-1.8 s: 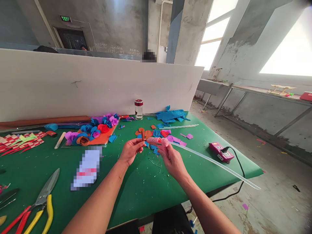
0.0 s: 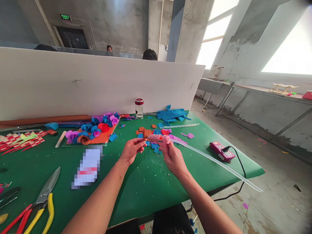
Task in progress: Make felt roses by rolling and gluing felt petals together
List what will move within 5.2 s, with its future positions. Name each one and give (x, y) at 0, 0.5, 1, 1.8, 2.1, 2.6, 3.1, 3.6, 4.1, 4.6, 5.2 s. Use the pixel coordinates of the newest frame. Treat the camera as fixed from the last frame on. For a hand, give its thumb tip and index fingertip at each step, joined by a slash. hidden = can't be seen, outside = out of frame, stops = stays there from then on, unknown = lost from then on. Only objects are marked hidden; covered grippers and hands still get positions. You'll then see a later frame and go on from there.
pink hot glue gun: (161, 139) (161, 139) (162, 141) (186, 153) (183, 153) (186, 157) stops
rolled brown felt rose bud: (144, 136) (145, 136) (144, 137) (144, 136) (144, 136) (139, 133) (139, 133) (138, 133) (138, 133) (138, 134) (141, 139)
left hand: (146, 142)/(146, 141) (147, 142)/(146, 141) (147, 142)/(146, 141) (147, 142)/(147, 141) (147, 142)/(147, 141) (142, 140)/(142, 139) (143, 140)/(141, 139) (143, 140)/(141, 139) (143, 140)/(140, 140) (143, 141)/(143, 140) (144, 142)/(144, 141)
right hand: (163, 147)/(161, 141) (163, 148)/(161, 141) (164, 149)/(162, 143) (185, 157)/(189, 162) (179, 150)/(180, 152) (144, 136)/(140, 135) (144, 140)/(139, 136) (148, 137)/(144, 138) (142, 145)/(138, 137) (149, 136)/(146, 138) (143, 142)/(142, 138)

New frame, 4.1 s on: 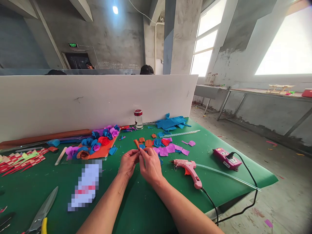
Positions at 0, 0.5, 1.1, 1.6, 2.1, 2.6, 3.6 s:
rolled brown felt rose bud: (137, 145) (138, 145) (141, 151) (133, 143) (132, 142) (132, 143) (129, 143)
left hand: (143, 152)/(140, 151) (143, 153)/(143, 151) (144, 153)/(144, 152) (136, 147)/(135, 147) (134, 148)/(134, 148) stops
right hand: (142, 157)/(138, 149) (148, 147)/(146, 149) (142, 154)/(142, 149) (158, 139)/(157, 141) (153, 142)/(151, 143) (150, 141)/(149, 142) (150, 143)/(150, 143)

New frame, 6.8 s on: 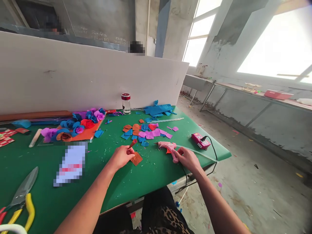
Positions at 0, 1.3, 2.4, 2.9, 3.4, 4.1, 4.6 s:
pink hot glue gun: (171, 148) (159, 149) (149, 156) stops
right hand: (173, 150)/(178, 157) (160, 153)/(157, 155) (153, 161)/(151, 162) stops

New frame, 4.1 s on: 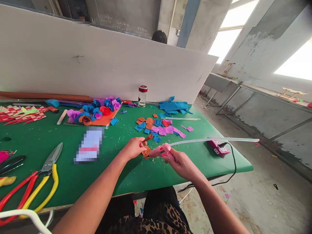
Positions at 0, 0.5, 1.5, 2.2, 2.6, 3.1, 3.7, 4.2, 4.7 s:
pink hot glue gun: (162, 151) (163, 150) (164, 150) (165, 148) (166, 148) (174, 146) (186, 143) stops
rolled brown felt rose bud: (148, 138) (148, 138) (148, 138) (148, 138) (148, 138) (148, 138) (141, 132) (139, 117) (137, 114)
brown felt petal: (146, 152) (146, 152) (147, 152) (148, 152) (148, 153) (147, 152) (151, 151) (152, 138) (148, 130)
left hand: (146, 149)/(146, 147) (146, 149)/(146, 147) (146, 149)/(146, 147) (146, 149)/(146, 147) (146, 149)/(146, 147) (146, 149)/(146, 146) (151, 146)/(150, 143) (151, 134)/(152, 130) (144, 128)/(143, 124)
right hand: (165, 156)/(165, 159) (166, 156)/(166, 159) (166, 155)/(166, 156) (168, 154)/(165, 152) (169, 154)/(165, 152) (176, 148)/(173, 151) (187, 143)/(186, 144) (186, 138)/(187, 141) (153, 128)/(152, 131)

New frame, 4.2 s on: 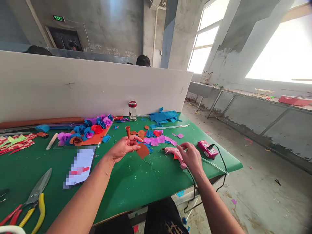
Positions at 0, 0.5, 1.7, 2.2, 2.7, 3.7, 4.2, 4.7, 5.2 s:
rolled brown felt rose bud: (128, 133) (127, 130) (133, 129) (130, 128) (134, 131) stops
brown felt petal: (143, 151) (139, 143) (143, 130) (140, 130) (139, 131) stops
left hand: (141, 147)/(142, 143) (134, 142)/(134, 138) (132, 136)/(130, 139) (133, 137)/(130, 139) (137, 140)/(133, 141) stops
right hand: (175, 146)/(178, 148) (142, 141)/(143, 144) (145, 131)/(144, 133) (142, 131)/(141, 133) (141, 132)/(139, 134) (139, 133)/(138, 136) (139, 133)/(139, 135) (138, 135)/(138, 135) (137, 137)/(138, 136)

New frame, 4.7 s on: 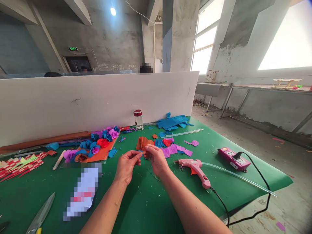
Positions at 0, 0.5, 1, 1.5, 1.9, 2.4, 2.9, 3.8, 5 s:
left hand: (144, 153)/(141, 154) (144, 153)/(142, 155) (144, 153)/(142, 154) (143, 153)/(140, 154) (143, 153)/(141, 154) (139, 151)/(138, 151) (138, 152)/(139, 151) (137, 150)/(137, 151) (140, 152)/(138, 152)
right hand: (146, 147)/(146, 147) (144, 149)/(146, 148) (145, 147)/(144, 150) (144, 149)/(141, 148) (140, 153)/(139, 149) (140, 152)/(142, 148) (139, 154)/(142, 150) (137, 154)/(141, 152) (139, 153)/(142, 153)

